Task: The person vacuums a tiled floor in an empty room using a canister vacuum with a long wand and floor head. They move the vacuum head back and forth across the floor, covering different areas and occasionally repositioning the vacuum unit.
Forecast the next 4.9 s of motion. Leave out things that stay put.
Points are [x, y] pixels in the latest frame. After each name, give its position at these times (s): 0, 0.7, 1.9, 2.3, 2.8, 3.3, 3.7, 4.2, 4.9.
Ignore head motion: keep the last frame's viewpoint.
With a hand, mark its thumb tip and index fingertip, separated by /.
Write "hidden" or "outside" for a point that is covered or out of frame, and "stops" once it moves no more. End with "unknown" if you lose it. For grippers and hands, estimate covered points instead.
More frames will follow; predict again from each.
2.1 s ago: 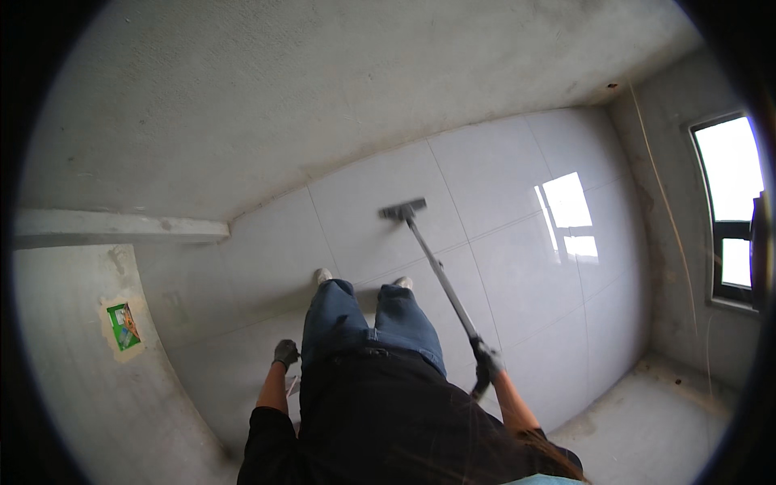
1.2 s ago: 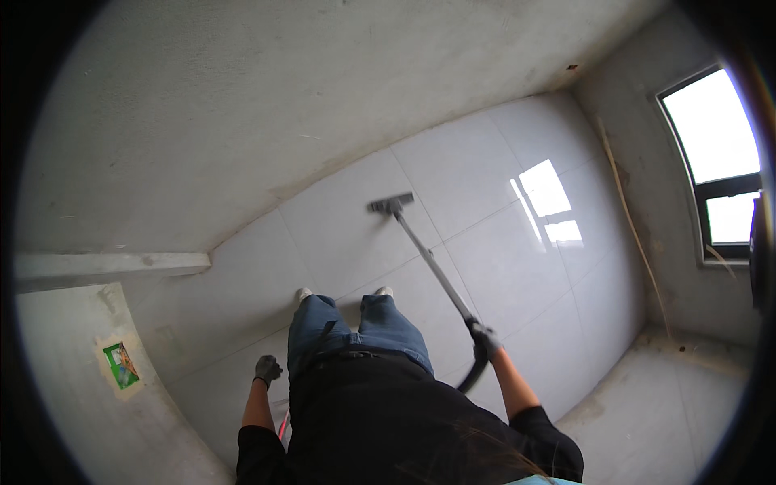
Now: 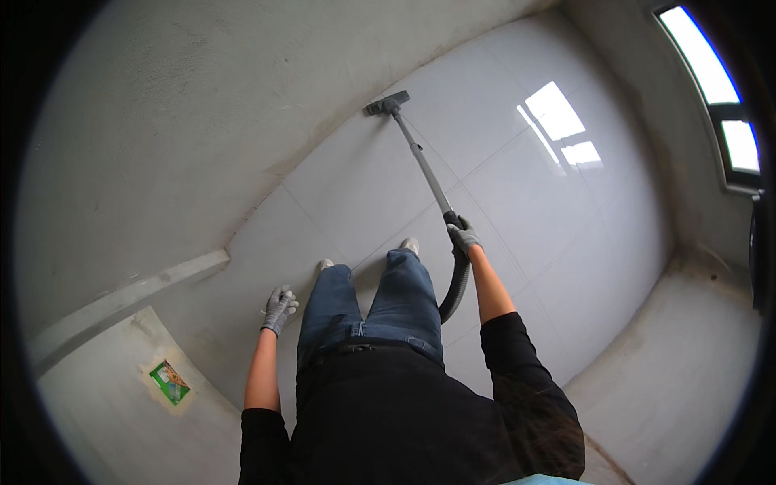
metal vacuum wand with floor head and hose: [421, 158] [407, 244] [366, 250] [292, 333] [328, 294] [283, 367] [278, 359] [279, 378] [241, 344]
left hand: [289, 291]/[288, 288] [238, 281]/[237, 280] [225, 255]/[227, 250] [205, 261]/[206, 260] [218, 261]/[221, 258] [201, 321]/[202, 319] [201, 326]/[202, 323] [194, 332]/[195, 329] [209, 371]/[209, 368]
right hand: [447, 226]/[458, 217] [390, 312]/[394, 305] [339, 305]/[353, 302] [247, 386]/[260, 388] [294, 335]/[306, 333] [256, 419]/[267, 417] [267, 407]/[279, 403] [272, 436]/[285, 432] [262, 379]/[272, 370]

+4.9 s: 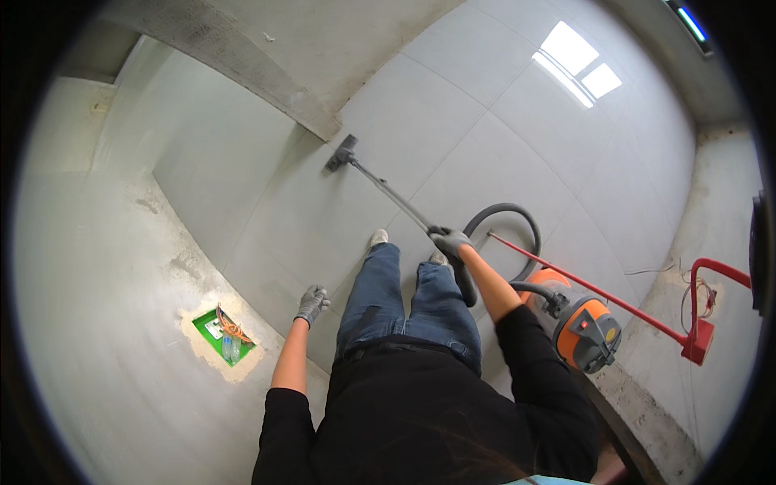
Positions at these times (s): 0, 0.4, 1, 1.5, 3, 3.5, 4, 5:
metal vacuum wand with floor head and hose: [390, 194] [413, 201] [406, 173] [465, 226] [397, 145] [444, 194] [411, 113] [496, 125]
left hand: [325, 289]/[323, 288] [335, 321]/[334, 319] [332, 279]/[330, 282] [352, 234]/[351, 235] [392, 235]/[391, 235] [421, 212]/[422, 214] [449, 158]/[455, 169] [541, 170]/[524, 173]
right hand: [431, 238]/[438, 229] [469, 252]/[475, 249] [456, 214]/[465, 213] [526, 305]/[529, 308] [460, 204]/[464, 192] [517, 266]/[520, 258] [477, 152]/[480, 153] [566, 172]/[565, 180]

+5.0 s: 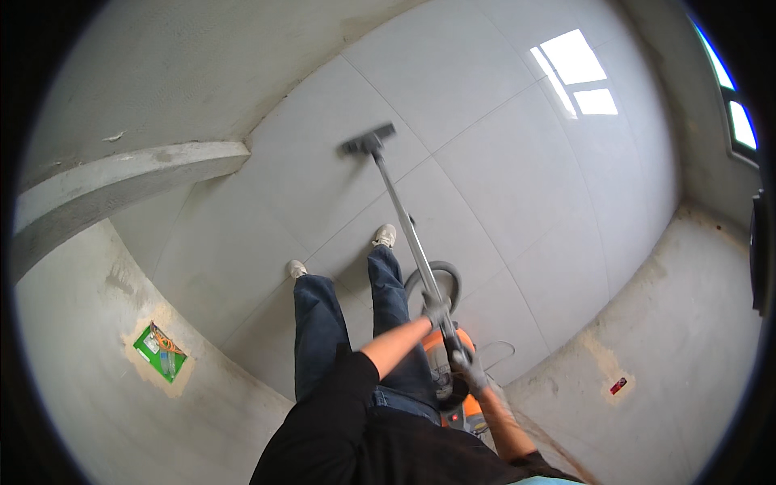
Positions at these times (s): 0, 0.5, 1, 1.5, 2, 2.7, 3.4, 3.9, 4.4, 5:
metal vacuum wand with floor head and hose: [409, 230] [386, 164] [349, 288] [339, 289] [342, 365] [294, 323] [275, 302] [338, 351] [356, 297] [386, 280]
left hand: [446, 296]/[426, 289] [401, 219]/[393, 218] [355, 359]/[360, 336] [338, 330]/[325, 310] [366, 406]/[355, 399] [327, 360]/[316, 348] [309, 328]/[301, 318] [340, 395]/[335, 380] [343, 330]/[336, 305] [368, 302]/[365, 277]
right hand: [452, 352]/[454, 344] [394, 283]/[402, 271] [343, 408]/[348, 392] [318, 400]/[326, 388] [355, 455]/[367, 443] [314, 423]/[325, 411] [296, 398]/[309, 388] [321, 445]/[315, 440] [327, 372]/[317, 366] [352, 344]/[338, 341]

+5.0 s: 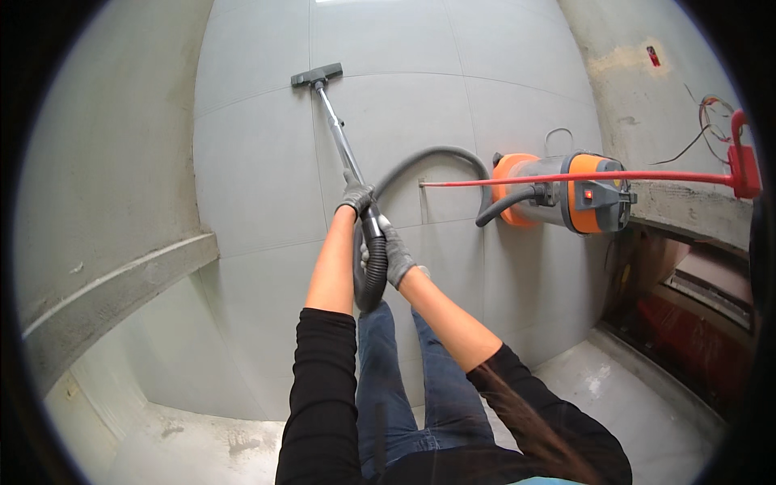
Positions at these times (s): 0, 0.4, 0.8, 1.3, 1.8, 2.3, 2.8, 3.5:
metal vacuum wand with floor head and hose: [342, 139] [371, 152] [352, 67] [363, 44] [372, 86] [380, 2] [397, 125] outside
left hand: [371, 188]/[346, 176] [403, 216]/[375, 199] [374, 137]/[361, 133] [380, 105]/[379, 111] [377, 151]/[363, 146] [380, 47]/[367, 40] [405, 180]/[386, 175] outside
right hand: [382, 217]/[370, 232] [408, 249]/[406, 246] [363, 168]/[381, 157] [388, 80]/[390, 92] [361, 161]/[372, 178] [378, 32]/[385, 45] [406, 217]/[425, 230] outside

